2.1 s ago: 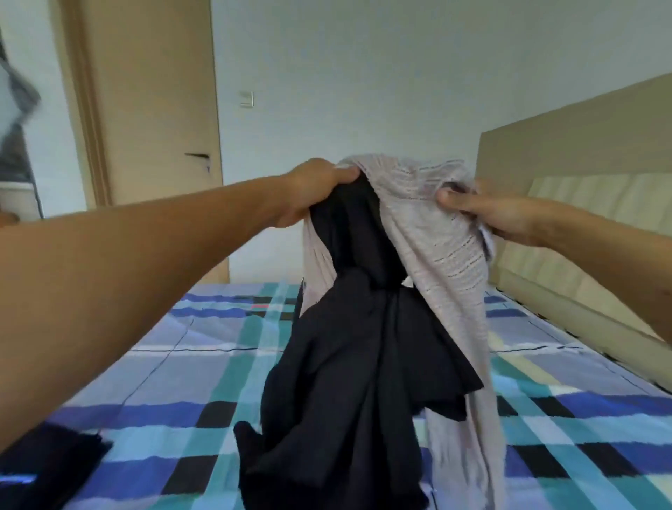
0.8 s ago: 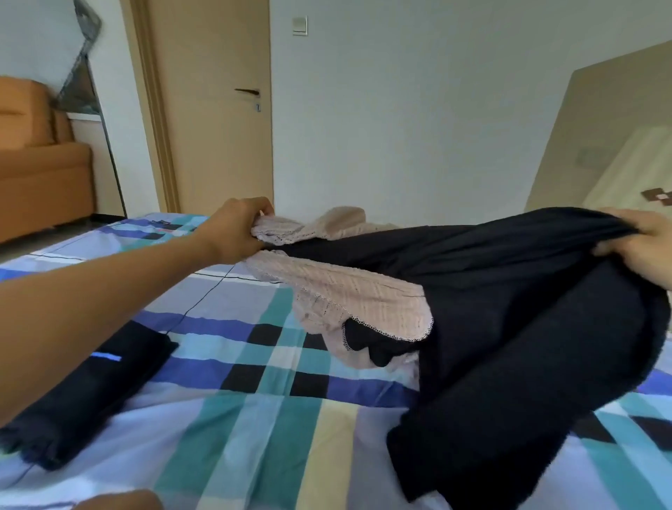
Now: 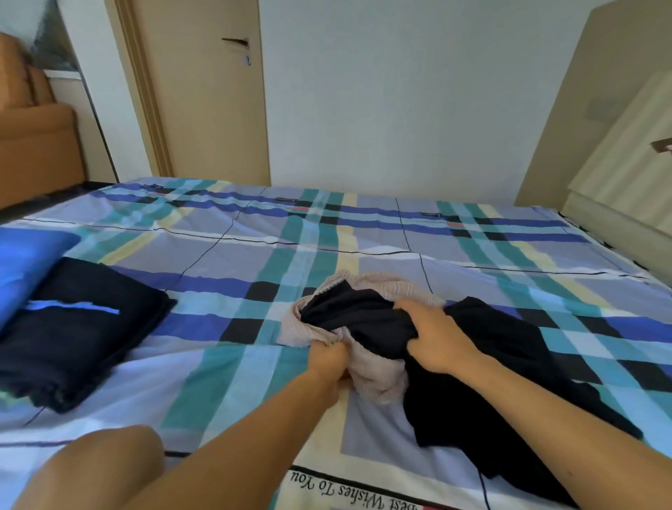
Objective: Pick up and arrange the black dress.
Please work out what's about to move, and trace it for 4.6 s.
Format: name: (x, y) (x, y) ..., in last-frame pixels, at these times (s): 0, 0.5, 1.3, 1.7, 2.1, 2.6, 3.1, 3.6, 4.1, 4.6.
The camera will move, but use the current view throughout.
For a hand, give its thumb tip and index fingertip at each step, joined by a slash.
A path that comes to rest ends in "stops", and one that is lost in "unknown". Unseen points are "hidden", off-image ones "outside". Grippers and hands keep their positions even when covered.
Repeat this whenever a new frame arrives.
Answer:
black dress with beige collar and sleeves: (446, 379) (516, 232) (432, 353) (473, 327) (508, 316) (511, 384) (502, 373) (498, 399) (488, 384) (470, 385)
left hand: (351, 340)/(351, 343) (280, 117)/(296, 109) (409, 160)/(434, 129) (393, 265)/(374, 249) (455, 203)/(478, 206) (473, 272)/(435, 286) (450, 218)/(440, 205) (488, 204)/(476, 214) (406, 294)/(375, 293) (323, 318)/(314, 295)
right hand: (410, 340)/(393, 316) (618, 186)/(607, 155) (380, 214)/(380, 191) (514, 118)/(481, 116) (609, 121)/(565, 119) (566, 219)/(533, 199) (599, 270)/(580, 245) (506, 280)/(488, 247) (590, 282)/(564, 220) (517, 275)/(530, 259)

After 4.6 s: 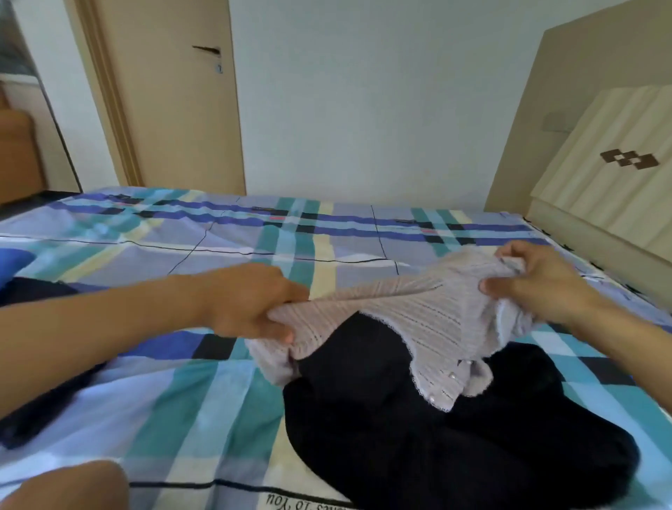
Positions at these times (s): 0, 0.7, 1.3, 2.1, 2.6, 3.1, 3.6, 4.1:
black dress with beige collar and sleeves: (441, 394) (431, 434) (419, 394) (405, 407) (412, 418) (408, 394) (382, 319) (400, 350)
left hand: (297, 334)/(287, 311) (293, 455)/(290, 361) (197, 240)/(201, 239) (335, 300)/(349, 317) (371, 351)/(372, 359) (317, 270)/(335, 272) (259, 188)/(259, 195) (372, 334)/(343, 282)
right hand: (482, 284)/(493, 269) (365, 381)/(369, 364) (421, 296)/(424, 286) (465, 336)/(477, 338) (399, 408)/(420, 368) (406, 322)/(398, 334) (399, 210)/(388, 182) (350, 213)/(337, 188)

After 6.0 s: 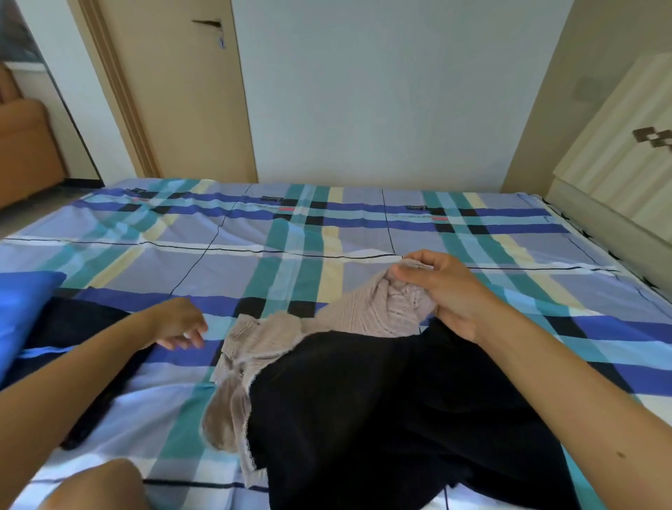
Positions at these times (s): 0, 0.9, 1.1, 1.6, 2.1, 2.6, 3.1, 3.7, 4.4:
black dress with beige collar and sleeves: (383, 394) (365, 411) (350, 420) (366, 416) (358, 411) (374, 423) (383, 428) (404, 436) (405, 420)
left hand: (215, 324)/(213, 330) (262, 334)/(283, 327) (263, 338)/(284, 335) (259, 341)/(274, 338) (275, 356)/(269, 345) (336, 381)/(320, 352) (368, 421)/(373, 428) (310, 397)/(309, 393) (371, 419)/(380, 379)
right hand: (387, 271)/(392, 268) (369, 340)/(380, 341) (367, 384)/(375, 364) (569, 340)/(577, 343) (576, 364)/(581, 351) (532, 339)/(544, 334) (350, 378)/(369, 344) (465, 374)/(468, 334) (455, 351)/(461, 341)

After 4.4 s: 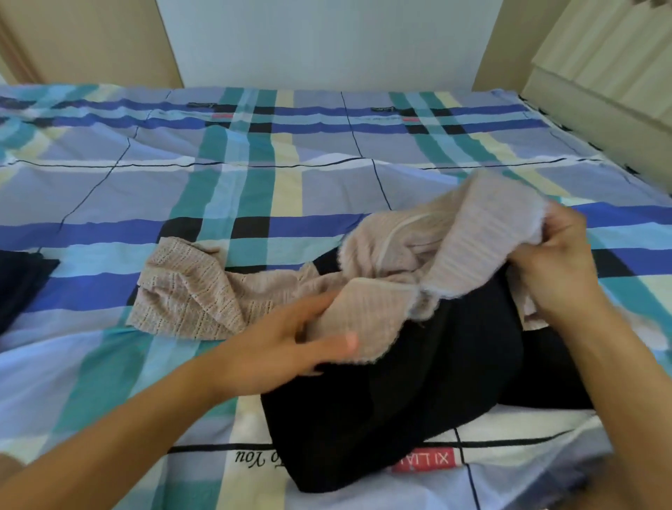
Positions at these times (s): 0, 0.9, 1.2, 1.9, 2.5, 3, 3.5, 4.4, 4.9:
black dress with beige collar and sleeves: (404, 331) (412, 330) (417, 336) (393, 348) (380, 321) hidden hidden (254, 186) (265, 242)
left hand: (359, 336)/(364, 286) (275, 216)/(291, 237) (345, 427)/(353, 371) (272, 213)/(286, 253) (271, 212)/(282, 224) unknown
right hand: (467, 232)/(482, 211) (500, 237)/(489, 200) (490, 234)/(485, 202) (478, 254)/(468, 219) (473, 250)/(455, 246) unknown

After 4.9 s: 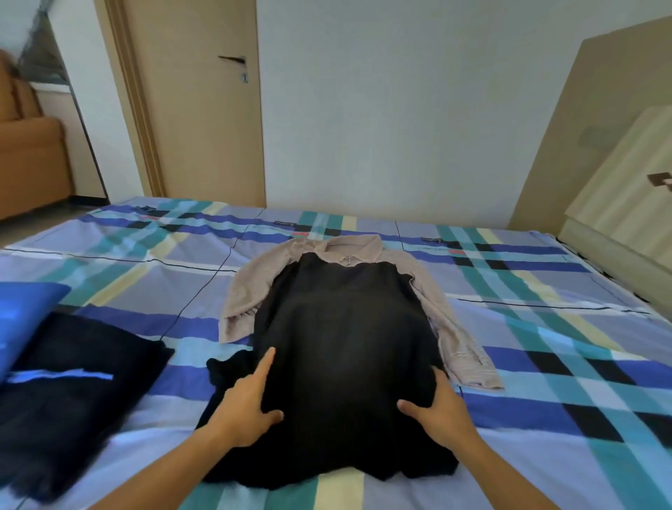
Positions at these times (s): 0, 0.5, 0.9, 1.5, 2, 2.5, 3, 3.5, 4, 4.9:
black dress with beige collar and sleeves: (341, 363) (355, 406) (362, 390) (373, 381) (390, 383) (393, 390) (397, 395) (370, 385) (337, 377) (332, 358)
left hand: (283, 419)/(275, 347) (307, 482)/(288, 463) (382, 388)/(375, 367) (452, 317)/(438, 306) (461, 318)/(448, 320) (461, 333)/(448, 321) (513, 351)/(505, 327) (432, 300)/(427, 309) (249, 317)/(220, 309) (100, 273)/(85, 265)
right hand: (395, 400)/(428, 366) (463, 473)/(471, 464) (475, 345)/(497, 354) (648, 318)/(643, 313) (663, 370)/(653, 364) outside (643, 385)/(652, 392) (528, 263)/(544, 249) (299, 318)/(312, 309) (231, 303)/(240, 295)

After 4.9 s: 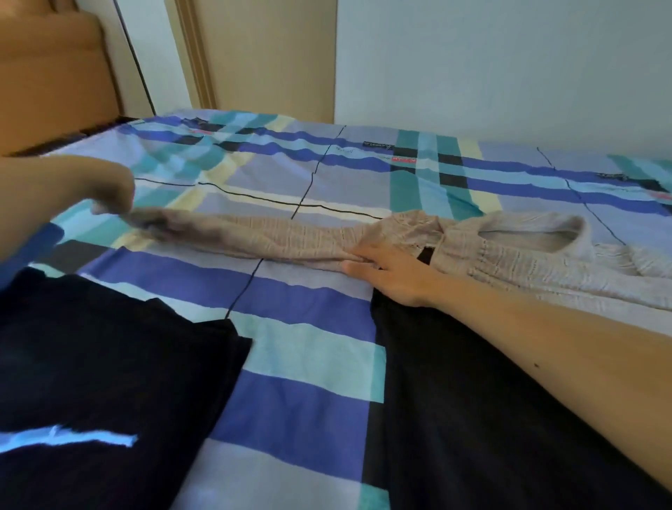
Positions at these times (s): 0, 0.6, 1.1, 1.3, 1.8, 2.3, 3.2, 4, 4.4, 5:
black dress with beige collar and sleeves: (504, 368) (482, 359) (615, 408) (578, 404) (546, 398) (548, 392) outside outside outside outside
left hand: (135, 199)/(115, 187) (191, 194)/(177, 194) (608, 110)/(627, 74) (553, 201)/(552, 185) (477, 274)/(452, 210) (465, 267)/(457, 247) outside/(498, 426) outside outside outside
right hand: (339, 262)/(344, 247) (324, 275)/(321, 271) (595, 68)/(571, 76) outside (627, 302)/(655, 226) (643, 318)/(624, 303) outside unknown

